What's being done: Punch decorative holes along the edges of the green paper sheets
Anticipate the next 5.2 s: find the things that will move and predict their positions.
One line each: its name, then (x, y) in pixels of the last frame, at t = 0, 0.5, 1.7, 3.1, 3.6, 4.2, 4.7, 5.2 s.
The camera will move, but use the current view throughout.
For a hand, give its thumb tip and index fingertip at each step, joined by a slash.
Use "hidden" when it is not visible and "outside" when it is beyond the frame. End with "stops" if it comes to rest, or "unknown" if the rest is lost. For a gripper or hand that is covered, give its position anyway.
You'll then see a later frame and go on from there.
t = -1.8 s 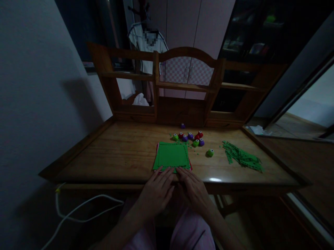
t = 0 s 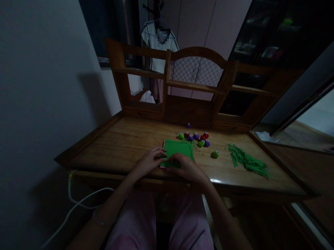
narrow punched green paper strip: hidden hidden hidden (168, 166) (171, 167) (172, 166) (173, 165) (176, 167)
left hand: (166, 159)/(168, 157) (162, 156)/(168, 157) (164, 162)/(167, 157) (165, 164)/(167, 158) (165, 163)/(167, 157) (168, 162)/(166, 156) (167, 162)/(170, 157) (175, 181)/(177, 170)
right hand: (170, 170)/(169, 162) (166, 166)/(165, 163) (164, 167)/(165, 165) (171, 168)/(169, 163) (174, 172)/(173, 169) (175, 167)/(174, 166) (181, 170)/(176, 162) (180, 169)/(179, 168)

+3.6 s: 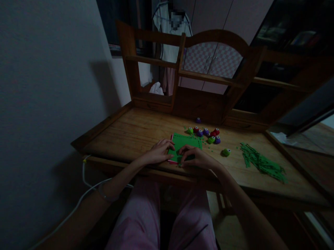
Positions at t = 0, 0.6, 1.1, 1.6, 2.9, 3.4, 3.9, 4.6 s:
narrow punched green paper strip: (179, 161) (180, 160) (181, 159) (184, 161) (189, 159) (191, 159) (192, 160) (191, 157)
left hand: (173, 156)/(175, 151) (176, 155)/(174, 150) (175, 156)/(178, 151) (183, 175)/(185, 164) (188, 173)/(191, 165) (193, 174)/(191, 165) (198, 178)/(195, 163) (197, 173)/(194, 163)
right hand: (182, 166)/(181, 164) (183, 161)/(182, 160) (190, 165)/(185, 157) (189, 164)/(188, 163) (200, 170)/(194, 158) (198, 167)/(198, 164) (203, 167)/(197, 158) (201, 165)/(201, 164)

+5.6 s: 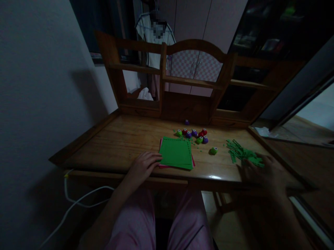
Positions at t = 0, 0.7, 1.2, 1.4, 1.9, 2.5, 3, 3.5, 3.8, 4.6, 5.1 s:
right hand: (246, 159)/(255, 151) (174, 163)/(169, 157) (171, 163)/(165, 159) (170, 161)/(165, 159) (170, 159)/(166, 158) (169, 162)/(165, 158) (169, 162)/(165, 159) stops

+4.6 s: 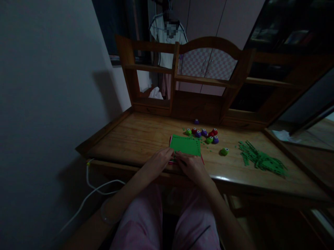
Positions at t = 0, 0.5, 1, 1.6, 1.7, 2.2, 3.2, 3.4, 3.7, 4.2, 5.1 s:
left hand: (172, 158)/(174, 159) (172, 159)/(174, 160) (171, 160)/(174, 160) (143, 145)/(142, 143) (141, 142)/(139, 142) (141, 138)/(140, 139) (185, 163)/(187, 157) (195, 164)/(195, 157) (191, 158)/(195, 158) (176, 152)/(183, 148) (183, 160)/(181, 159)
right hand: (178, 159)/(173, 155) (178, 161)/(173, 156) (178, 164)/(174, 155) (178, 165)/(174, 155) (178, 165)/(173, 155) (179, 166)/(173, 155) (212, 153)/(206, 147) (224, 159)/(219, 153) (225, 161)/(221, 154) (201, 155)/(195, 150) (193, 159)/(193, 159)

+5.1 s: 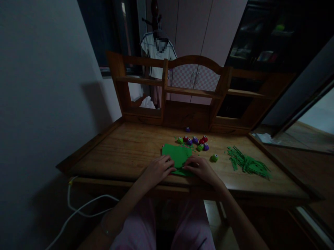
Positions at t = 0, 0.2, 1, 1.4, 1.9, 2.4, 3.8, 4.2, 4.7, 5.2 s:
left hand: (175, 170)/(173, 169) (175, 167)/(173, 168) (176, 167)/(173, 168) (176, 168)/(173, 168) (173, 171)/(171, 165) (174, 169)/(169, 168) (166, 171)/(167, 165) (163, 173)/(162, 162) (175, 184)/(179, 170) (178, 184)/(177, 170)

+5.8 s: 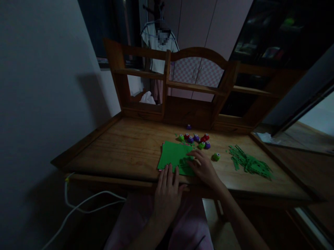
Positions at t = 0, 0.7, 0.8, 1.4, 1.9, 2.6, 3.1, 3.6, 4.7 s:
left hand: (184, 185)/(179, 168) (184, 187)/(179, 170) (183, 187)/(180, 170) (187, 189)/(183, 169) (180, 168)/(180, 162) (183, 167)/(179, 166) (183, 168)/(179, 165) (182, 168)/(179, 162) (167, 170)/(169, 162)
right hand: (190, 162)/(187, 157) (187, 178)/(178, 165) (188, 178)/(179, 166) (195, 176)/(190, 164) (200, 167)/(197, 157) (190, 166)/(191, 166) (189, 166)/(191, 166) (190, 172)/(182, 164) (197, 180)/(190, 168)

